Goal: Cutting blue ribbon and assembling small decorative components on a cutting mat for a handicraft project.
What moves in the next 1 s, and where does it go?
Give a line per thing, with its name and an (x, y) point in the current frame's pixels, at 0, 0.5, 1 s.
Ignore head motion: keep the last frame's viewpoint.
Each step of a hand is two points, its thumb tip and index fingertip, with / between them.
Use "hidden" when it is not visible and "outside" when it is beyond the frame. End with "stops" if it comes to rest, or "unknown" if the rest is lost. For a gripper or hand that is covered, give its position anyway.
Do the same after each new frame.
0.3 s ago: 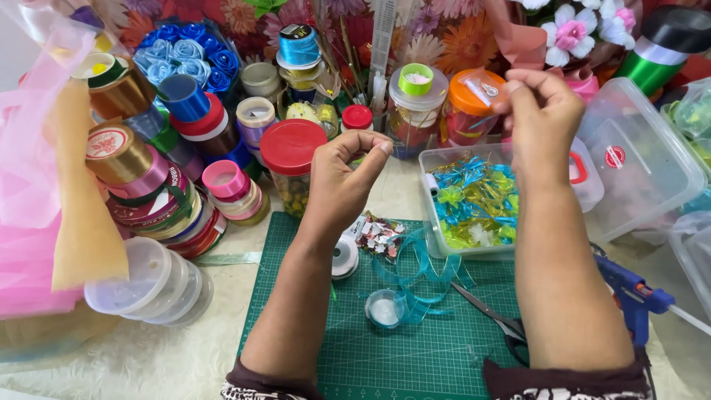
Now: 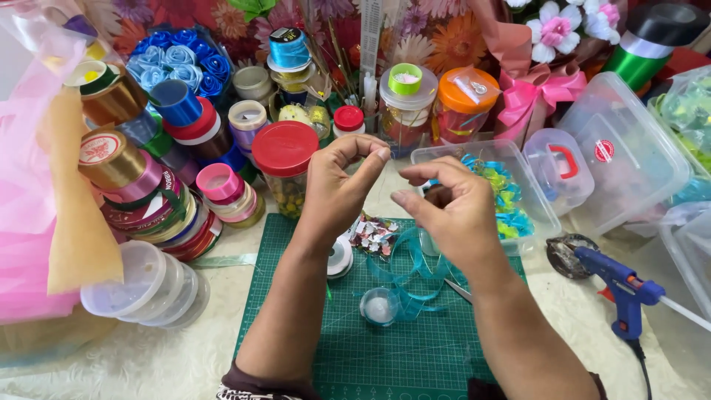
thin white thread: (393, 162) (412, 175) (423, 155)
left hand: (384, 150)/(389, 157) (391, 155)/(389, 159) (351, 128)/(362, 146)
right hand: (397, 194)/(403, 172) (431, 199)/(429, 199) (494, 184)/(497, 182)

